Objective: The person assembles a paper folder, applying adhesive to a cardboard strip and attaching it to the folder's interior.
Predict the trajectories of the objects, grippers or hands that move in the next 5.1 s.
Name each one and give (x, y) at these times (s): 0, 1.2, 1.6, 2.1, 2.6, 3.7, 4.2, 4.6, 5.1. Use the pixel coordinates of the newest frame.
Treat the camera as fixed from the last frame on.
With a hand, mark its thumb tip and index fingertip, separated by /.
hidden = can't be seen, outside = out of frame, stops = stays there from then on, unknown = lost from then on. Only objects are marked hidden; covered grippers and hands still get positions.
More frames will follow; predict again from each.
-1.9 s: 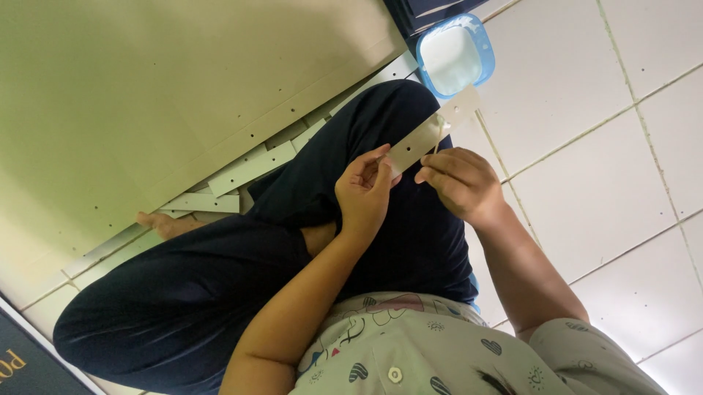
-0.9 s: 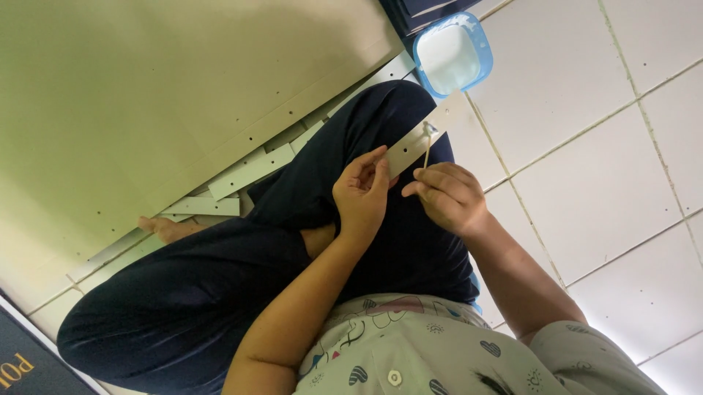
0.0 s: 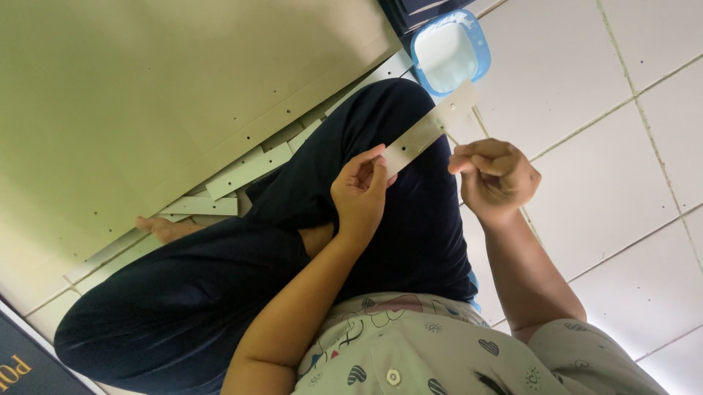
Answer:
thin glue applicator stick: (451, 138) (430, 136) (451, 118) (442, 125) (427, 152) (430, 133) (455, 112) (460, 108) (438, 128)
right hand: (452, 161)/(476, 172) (466, 132)/(482, 132) (466, 110)/(490, 116) (471, 109)/(491, 112) (449, 142)/(471, 143) (452, 114)/(476, 119) (469, 98)/(488, 113) (477, 96)/(499, 107) (464, 116)/(487, 121)

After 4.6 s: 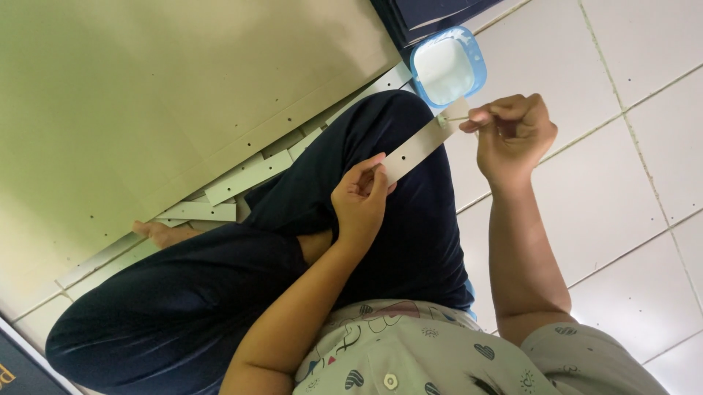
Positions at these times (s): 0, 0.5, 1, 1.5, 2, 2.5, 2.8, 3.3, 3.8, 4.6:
thin glue applicator stick: (459, 118) (438, 138) (424, 148) (429, 147) (445, 135) (466, 125) (452, 131) (451, 132) (432, 127) (458, 114)
right hand: (476, 108)/(497, 118) (463, 127)/(485, 131) (442, 135)/(467, 140) (463, 122)/(476, 129) (491, 102)/(500, 115) (515, 96)/(527, 110) (489, 100)/(503, 113) (499, 97)/(510, 112) (472, 88)/(483, 101) (495, 85)/(507, 97)

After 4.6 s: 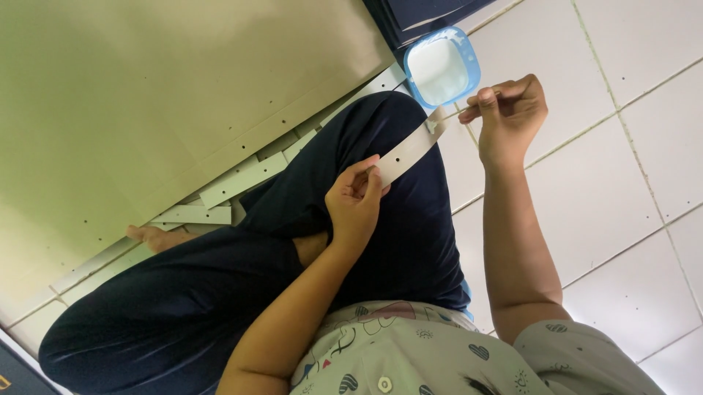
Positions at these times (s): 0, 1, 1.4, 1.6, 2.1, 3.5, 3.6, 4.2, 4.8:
thin glue applicator stick: (450, 115) (457, 117) (422, 144) (450, 126) (429, 142) (419, 145) (415, 150) (431, 140) (454, 127)
right hand: (487, 86)/(499, 97) (476, 105)/(496, 111) (446, 129)/(465, 133) (480, 112)/(495, 119) (463, 124)/(481, 131) (451, 121)/(466, 132) (450, 125)/(465, 135) (466, 115)/(480, 126) (497, 98)/(506, 111)

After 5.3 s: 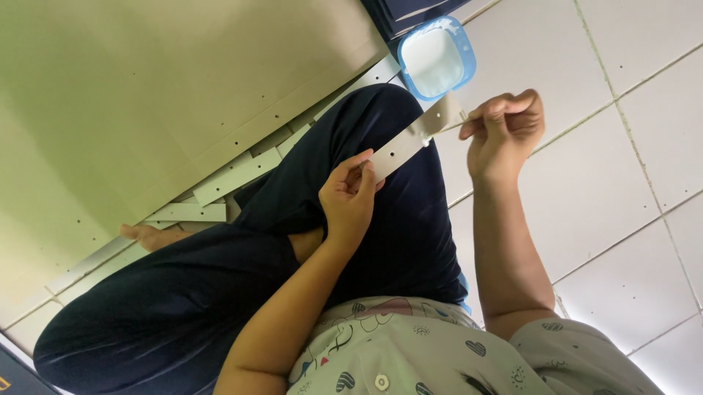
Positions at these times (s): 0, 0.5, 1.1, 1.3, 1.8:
thin glue applicator stick: (446, 129) (426, 140) (434, 116) (406, 136) (436, 124)
right hand: (498, 95)/(508, 111) (469, 102)/(478, 116) (468, 78)/(479, 92) (435, 103)/(448, 116) (474, 88)/(481, 102)

